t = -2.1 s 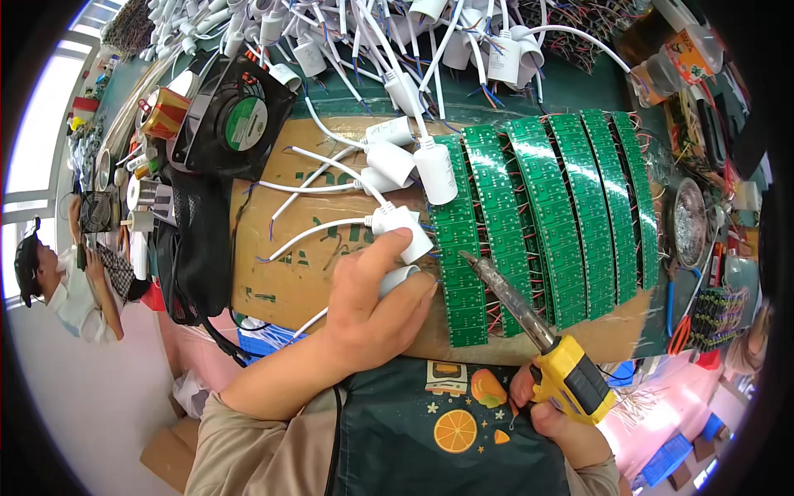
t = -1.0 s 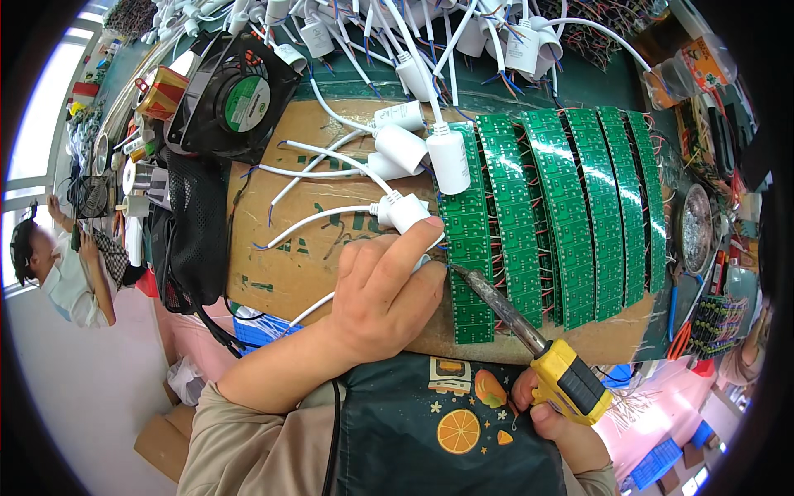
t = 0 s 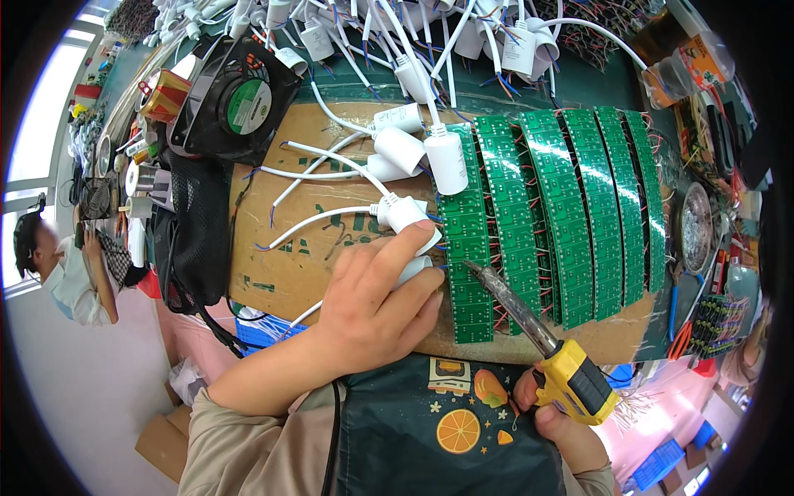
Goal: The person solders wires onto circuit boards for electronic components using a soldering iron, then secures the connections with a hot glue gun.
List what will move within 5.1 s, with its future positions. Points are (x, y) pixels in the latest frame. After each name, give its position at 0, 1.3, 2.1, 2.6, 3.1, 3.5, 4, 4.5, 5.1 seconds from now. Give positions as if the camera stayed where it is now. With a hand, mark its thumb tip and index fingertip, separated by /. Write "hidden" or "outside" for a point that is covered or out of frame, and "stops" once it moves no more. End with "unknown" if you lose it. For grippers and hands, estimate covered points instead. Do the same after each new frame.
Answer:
yellow soldering gun: (563, 366) (565, 362) (565, 362) (565, 362) (561, 366) (556, 367) (555, 367) (564, 369) (626, 325)
left hand: (420, 290)/(434, 276) (427, 284)/(431, 278) (429, 294)/(438, 279) (432, 285)/(436, 271) (433, 286)/(434, 271) (432, 275)/(430, 265) (425, 277)/(429, 270) stops
right hand: (535, 417)/(532, 389) (535, 413)/(530, 382) (533, 410)/(527, 385) (534, 409)/(529, 381) (525, 413)/(524, 388) (528, 414)/(526, 387) (518, 417)/(518, 392) (531, 416)/(533, 386) (620, 376)/(584, 331)

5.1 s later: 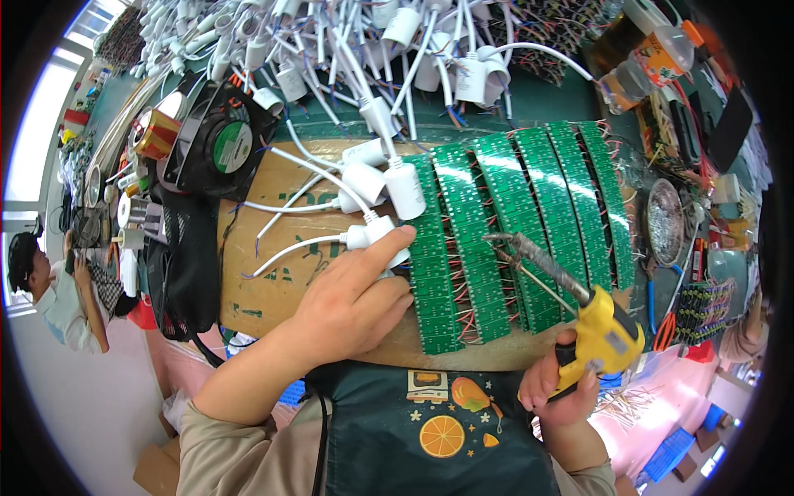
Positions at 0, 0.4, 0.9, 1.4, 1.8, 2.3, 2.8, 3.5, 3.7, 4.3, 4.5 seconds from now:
yellow soldering gun: (597, 322) (618, 297) (600, 329) (587, 329) (594, 330) (601, 330) (601, 328) (553, 385) (550, 390) (545, 388) (544, 386)
white lamp socket with cable: hidden hidden hidden hidden hidden (407, 325) (382, 319) (384, 311) (391, 305) stops
left hand: (398, 299)/(398, 288) (409, 300)/(410, 290) (371, 296)/(400, 274) (428, 160)/(433, 118) (402, 50)/(402, 37) (284, 331)/(283, 320) (390, 350)/(404, 321) (389, 327)/(401, 314) (397, 318)/(406, 307) stops
right hand: (596, 371)/(556, 333) (629, 336)/(587, 311) (589, 388)/(566, 328) (564, 380)/(554, 319) (566, 381)/(556, 318) (578, 383)/(562, 318) (579, 382)/(567, 318) (524, 436)/(515, 402) (526, 436)/(521, 404) (519, 428)/(513, 411) (512, 438)/(512, 401)

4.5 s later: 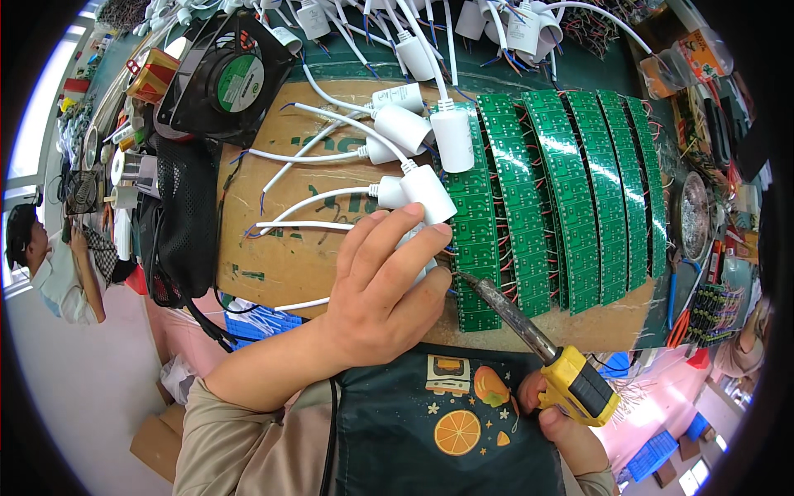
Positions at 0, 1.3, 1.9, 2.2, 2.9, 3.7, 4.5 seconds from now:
left hand: (425, 286)/(436, 275) (427, 286)/(437, 275) (427, 284)/(437, 274) (429, 287)/(439, 276) (434, 302)/(439, 290) (432, 285)/(437, 278) unknown

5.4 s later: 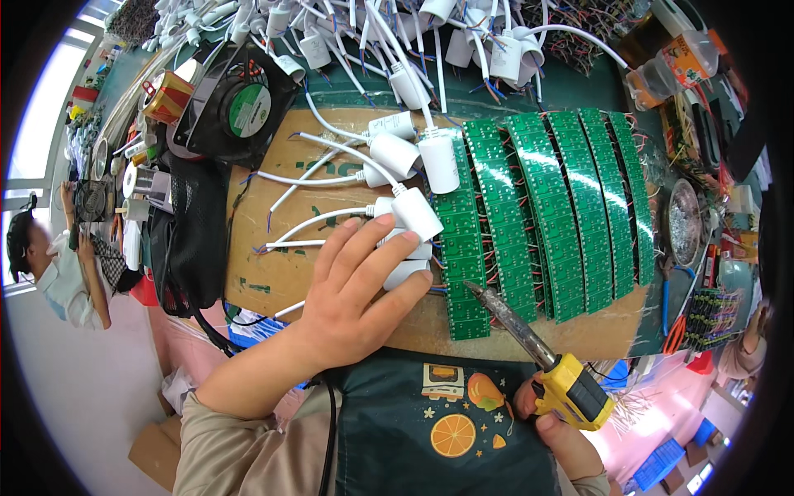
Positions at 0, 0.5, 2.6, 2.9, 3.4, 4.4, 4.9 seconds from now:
yellow soldering gun: (563, 379) (561, 378) (588, 379) (566, 391) (556, 393) (564, 395) (563, 395)
left hand: (402, 289)/(419, 274) (456, 127)/(486, 105) (418, 332)/(457, 314) (413, 322)/(436, 308) (421, 317)/(439, 303) unknown
right hand: (535, 421)/(527, 402) (534, 419)/(529, 398) (558, 427)/(553, 362) (534, 431)/(531, 410) (521, 430)/(522, 417) (529, 436)/(528, 417) (529, 436)/(528, 416)

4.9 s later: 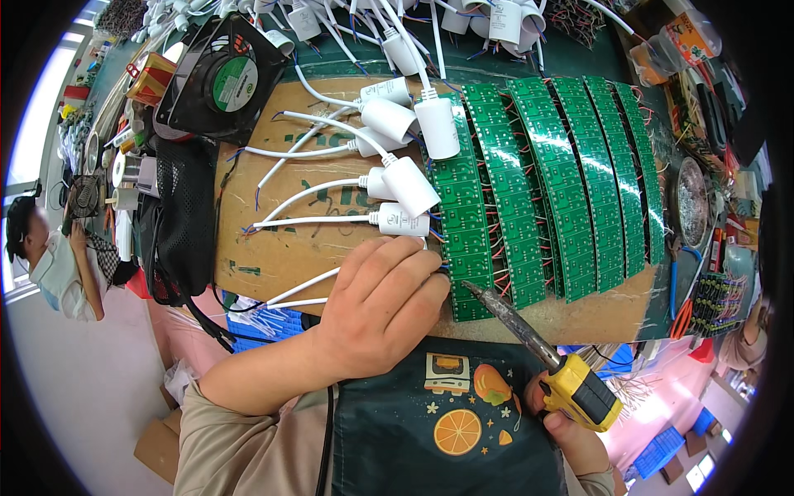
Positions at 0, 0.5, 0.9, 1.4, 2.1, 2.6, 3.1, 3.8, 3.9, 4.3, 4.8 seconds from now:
yellow soldering gun: (571, 379) (565, 382) (562, 379) (569, 379) (572, 374) (569, 364) (569, 360) (573, 364) (572, 364) (572, 366) (571, 378)
white lamp socket with cable: hidden hidden hidden hidden (414, 283) (429, 253) (421, 267) stops
white lamp socket with cable: (505, 21) (505, 21) (505, 21) (505, 21) (505, 21) (505, 21) (505, 21) (524, 15) (513, 19) (311, 337) (400, 305)
left hand: (425, 294)/(434, 285) (428, 300)/(435, 294) (430, 299)/(436, 291) (429, 300)/(434, 291) (415, 293)/(434, 282) (409, 288)/(433, 272) (475, 79)/(509, 58) (473, 38)/(505, 37) (483, 29)/(521, 22) (329, 323)/(379, 312) (414, 317)/(423, 308)
right hand: (536, 423)/(534, 402) (532, 421)/(532, 404) (529, 418)/(530, 404) (536, 423)/(534, 402) (539, 419)/(535, 393) (543, 407)/(539, 381) (541, 401)/(538, 382) (544, 409)/(537, 394) (545, 410)/(538, 395) (547, 411)/(536, 391) (542, 421)/(535, 396)

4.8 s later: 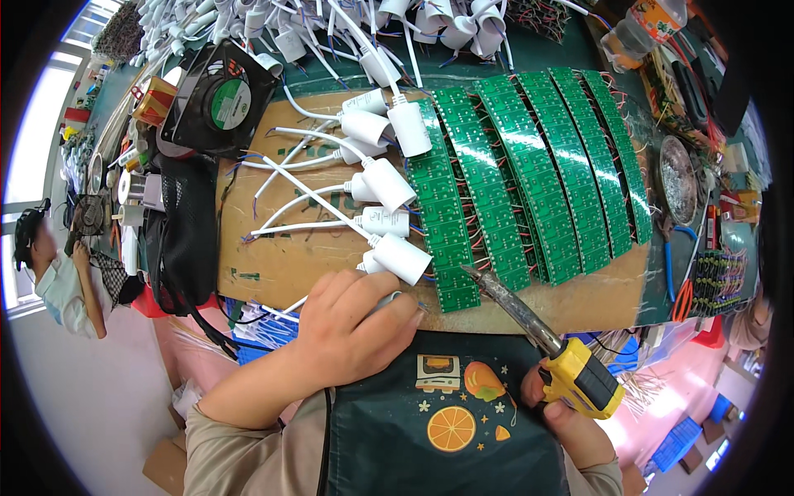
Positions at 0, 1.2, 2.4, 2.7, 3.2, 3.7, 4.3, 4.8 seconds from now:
white lamp socket with cable: (390, 301) hidden hidden (408, 308) hidden hidden hidden hidden
left hand: (406, 315)/(412, 303) (415, 303)/(425, 301) stops
right hand: (543, 411)/(536, 388) (528, 418)/(535, 410) (537, 420)/(536, 404) (540, 419)/(537, 402) (536, 418)/(536, 406) (533, 414)/(537, 408) (534, 417)/(536, 407) (541, 413)/(535, 389)

